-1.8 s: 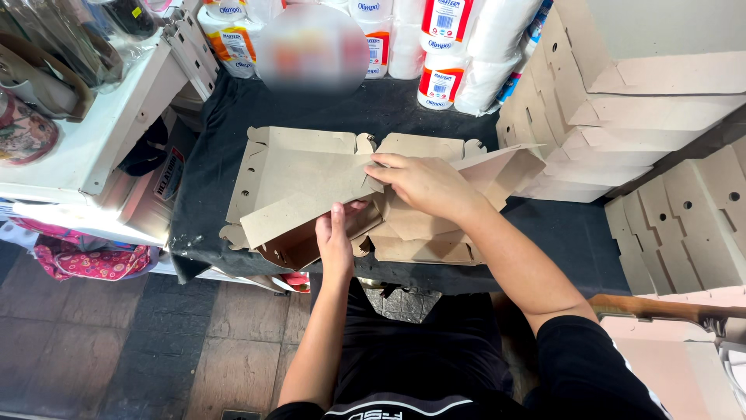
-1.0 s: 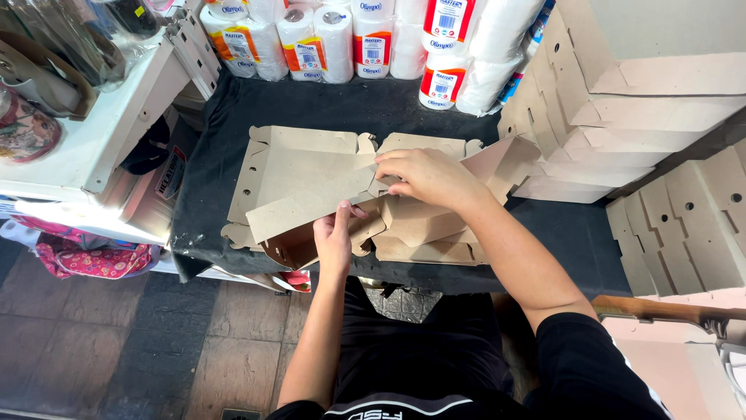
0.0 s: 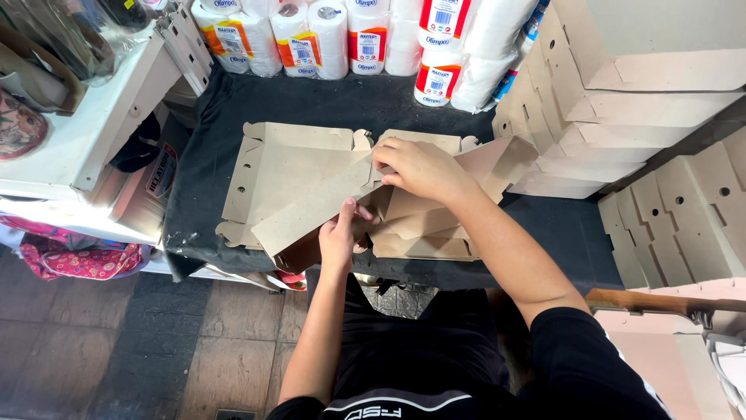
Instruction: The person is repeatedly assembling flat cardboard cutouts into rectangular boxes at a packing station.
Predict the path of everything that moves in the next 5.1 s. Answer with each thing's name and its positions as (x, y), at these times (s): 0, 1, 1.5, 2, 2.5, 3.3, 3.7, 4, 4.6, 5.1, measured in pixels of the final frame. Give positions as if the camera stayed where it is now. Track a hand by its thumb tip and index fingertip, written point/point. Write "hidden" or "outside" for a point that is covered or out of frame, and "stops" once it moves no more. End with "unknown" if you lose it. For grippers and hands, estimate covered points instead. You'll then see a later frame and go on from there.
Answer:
brown cardboard pizza box: (379, 204) (376, 197) (374, 198) (376, 194) (375, 201) (374, 179) (373, 181) (374, 184) (372, 180) (368, 180)
left hand: (355, 201)/(375, 214) (344, 194)/(365, 208) (335, 186)/(360, 199) (370, 195)/(379, 192) (463, 180)/(469, 184) (450, 184)/(457, 193) (453, 186)/(461, 198) (457, 190)/(464, 203) (450, 184)/(460, 199) (351, 201)/(361, 203)
right hand: (384, 180)/(384, 171) (400, 165)/(394, 153) (494, 197)/(488, 163) (502, 192)/(490, 167) (518, 192)/(499, 172) (503, 204)/(493, 177) (499, 195)/(496, 181) (491, 191)/(497, 178) (485, 190)/(494, 171) (481, 202)/(510, 154)

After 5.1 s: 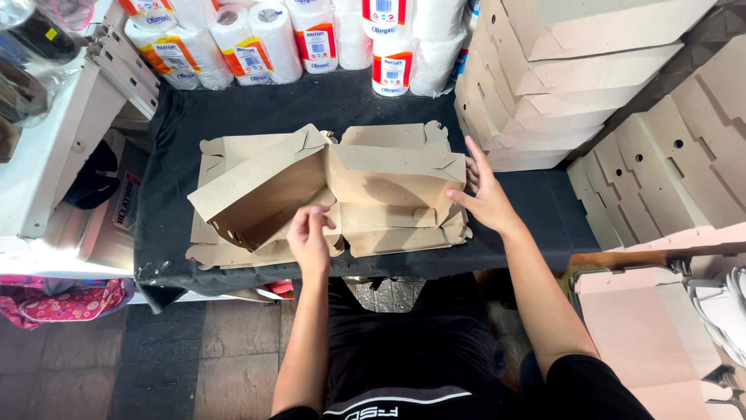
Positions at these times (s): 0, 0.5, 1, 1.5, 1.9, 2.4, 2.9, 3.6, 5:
brown cardboard pizza box: (330, 184) (332, 181) (343, 166) (370, 165) (372, 165) (361, 158) (321, 156) (502, 55) outside
left hand: (316, 208)/(327, 208) (260, 246)/(196, 230) (287, 236)/(245, 207) (362, 222)/(317, 190) (375, 223)/(345, 191) (385, 235)/(343, 198) (332, 222)/(278, 209) (405, 210)/(360, 149) (403, 191)/(391, 166)
right hand: (445, 190)/(467, 138) (439, 216)/(440, 188) (426, 207)/(435, 170) (376, 233)/(399, 194) (374, 225)/(403, 190) (368, 227)/(374, 193) (402, 223)/(421, 187) (516, 153)/(513, 125) (478, 46)/(470, 41)

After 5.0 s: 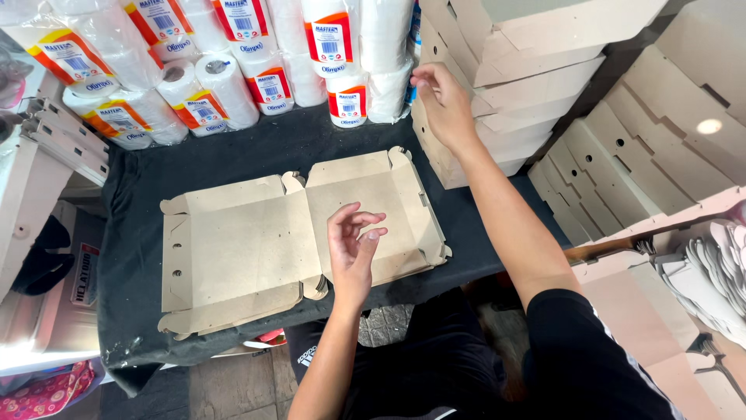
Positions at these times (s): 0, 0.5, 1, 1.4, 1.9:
left hand: (373, 231)/(357, 208) (362, 239)/(348, 218) (352, 245)/(340, 225) (352, 248)/(341, 228) (357, 249)/(345, 228)
right hand: (422, 80)/(414, 76) (374, 5)/(386, 3) outside outside outside

